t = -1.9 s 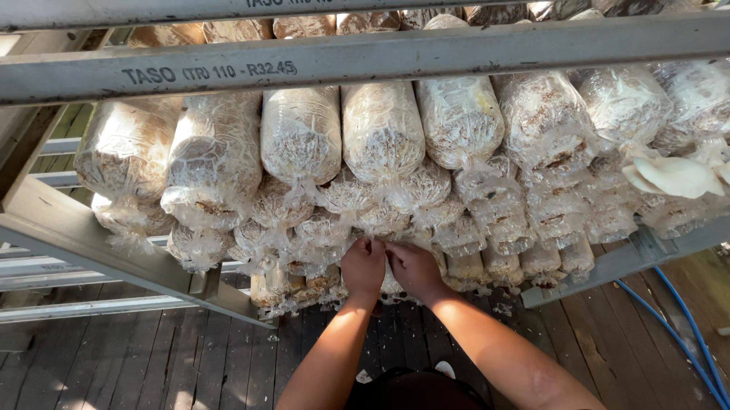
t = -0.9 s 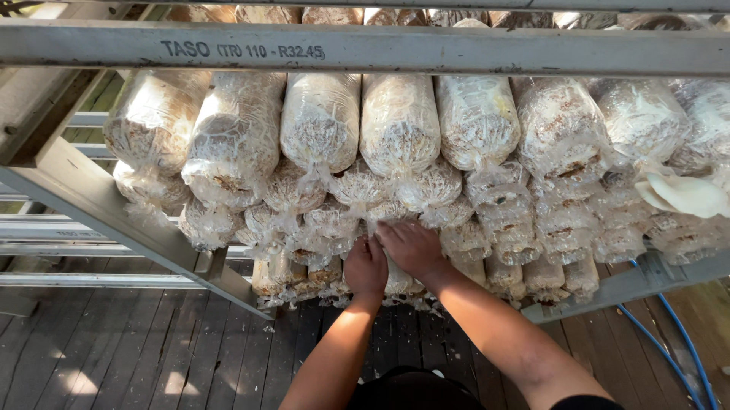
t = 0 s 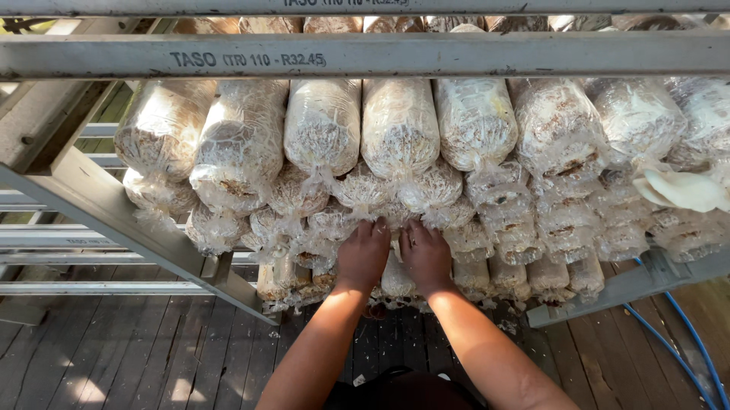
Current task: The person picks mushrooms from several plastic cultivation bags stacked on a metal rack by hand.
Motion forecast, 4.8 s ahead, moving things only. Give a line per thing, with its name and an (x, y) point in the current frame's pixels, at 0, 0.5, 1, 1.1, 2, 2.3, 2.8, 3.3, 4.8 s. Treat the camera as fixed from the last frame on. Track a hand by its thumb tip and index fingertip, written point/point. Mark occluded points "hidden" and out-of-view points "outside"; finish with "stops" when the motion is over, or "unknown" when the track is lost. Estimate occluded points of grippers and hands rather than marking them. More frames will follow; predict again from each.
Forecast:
plastic mushroom cultivation bag: (395, 231) (400, 236) (409, 233) (410, 233) (406, 237) (405, 242) (396, 244) (392, 241) hidden
left hand: (383, 231)/(379, 222) (391, 232)/(390, 221) (399, 230)/(401, 220) (403, 229)/(401, 222) (400, 241)/(409, 246) (395, 246)/(400, 258) (372, 242)/(384, 256) (368, 239)/(383, 252) (462, 230)/(456, 232)
right hand: (405, 229)/(409, 224) (409, 232)/(413, 237) (407, 238)/(415, 252) (405, 238)/(412, 251) (411, 242)/(409, 253) (415, 246)/(408, 253) (413, 251)/(407, 257) (394, 244)/(391, 253) (478, 235)/(474, 228)

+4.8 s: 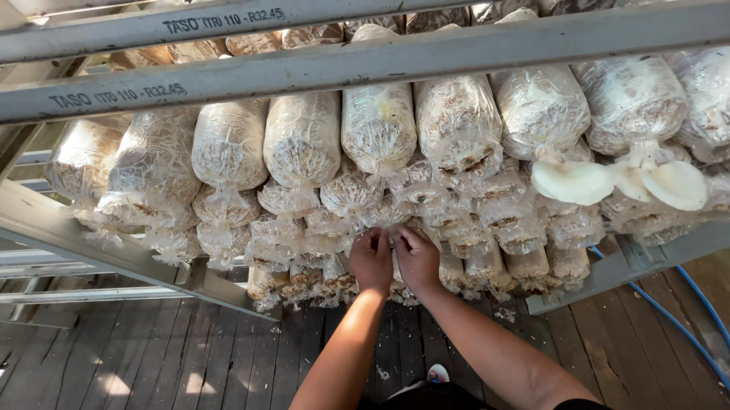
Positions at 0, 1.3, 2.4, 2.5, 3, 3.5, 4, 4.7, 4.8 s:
left hand: (383, 232)/(381, 233) (382, 238)/(382, 229) (381, 237)/(386, 240) (383, 237)/(387, 239) (383, 239)/(382, 238) (381, 238)/(378, 241) (377, 242)/(367, 245) (377, 234)/(377, 229) (378, 233)/(378, 229)

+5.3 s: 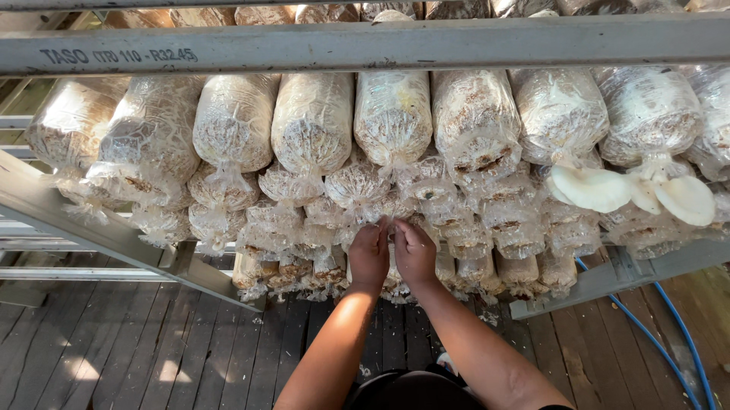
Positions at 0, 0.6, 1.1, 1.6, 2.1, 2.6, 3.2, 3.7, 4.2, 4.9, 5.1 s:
left hand: (386, 226)/(387, 234) (384, 227)/(378, 232) (372, 228)/(371, 229) (373, 227)/(377, 222) (373, 222)/(380, 232) (369, 222)/(381, 236) (372, 221)/(382, 233) (368, 221)/(376, 232) (382, 226)/(380, 230) (382, 222)/(382, 217) (382, 224)/(382, 216)
right hand: (400, 226)/(393, 218) (398, 225)/(393, 224) (402, 227)/(400, 217) (404, 224)/(399, 224) (397, 223)/(392, 216) (403, 222)/(398, 236) (401, 216)/(401, 216) (396, 220)/(401, 211) (393, 222)/(391, 216) stops

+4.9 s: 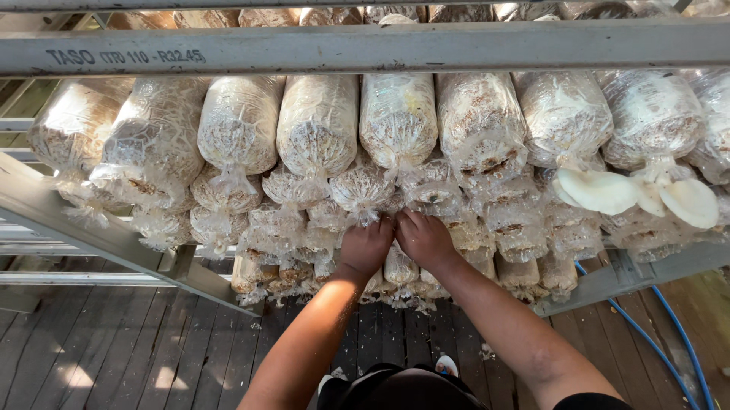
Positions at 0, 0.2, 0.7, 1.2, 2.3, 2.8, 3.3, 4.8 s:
left hand: (386, 224)/(387, 219) (386, 226)/(387, 219) (390, 225)/(387, 224) (387, 227)/(387, 226) (412, 233)/(406, 234) (410, 233)/(408, 234) (409, 238)/(404, 236) (389, 233)/(395, 238)
right hand: (397, 224)/(398, 216) (397, 226)/(400, 219) (399, 225)/(401, 218) (405, 223)/(401, 220) (409, 232)/(407, 231) (415, 233)/(410, 234) (417, 240)/(411, 234) (400, 238)/(401, 242)

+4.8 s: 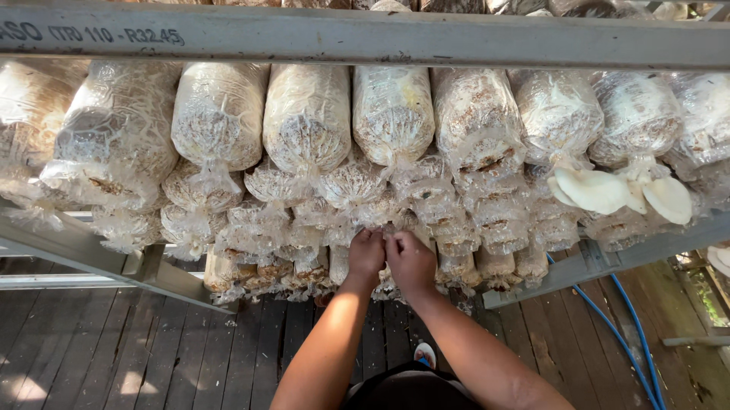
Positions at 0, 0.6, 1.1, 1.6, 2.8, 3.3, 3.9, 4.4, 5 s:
left hand: (379, 230)/(385, 235) (372, 233)/(379, 236) (369, 230)/(365, 228) (366, 232)/(368, 232) (378, 230)/(374, 230) (369, 240)/(360, 232) (375, 234)/(365, 229) (364, 237)/(361, 251) (373, 232)/(367, 238)
right hand: (392, 236)/(393, 240) (394, 238)/(390, 239) (385, 236)/(381, 232) (384, 234)/(379, 231) (377, 254)/(372, 242) (384, 241)/(370, 229) (380, 227)/(376, 221) (376, 218)/(377, 212) (396, 223)/(401, 219)

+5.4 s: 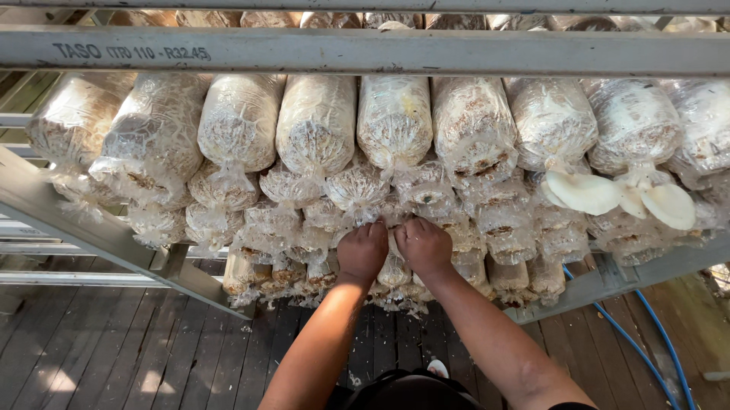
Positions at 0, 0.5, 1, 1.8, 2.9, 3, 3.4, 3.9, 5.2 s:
left hand: (381, 223)/(379, 232) (376, 223)/(374, 234) (390, 246)/(388, 242) (368, 252)/(374, 237) (373, 242)/(374, 237) (360, 229)/(364, 228) (356, 214)/(355, 218) (356, 206)/(356, 205) (343, 219)/(346, 217)
right hand: (409, 227)/(411, 236) (407, 231)/(414, 241) (400, 239)/(398, 250) (396, 239)/(393, 245) (387, 246)/(384, 245) (375, 231)/(372, 227) (372, 220)/(370, 206) (366, 208)/(364, 200) (367, 219)/(368, 214)

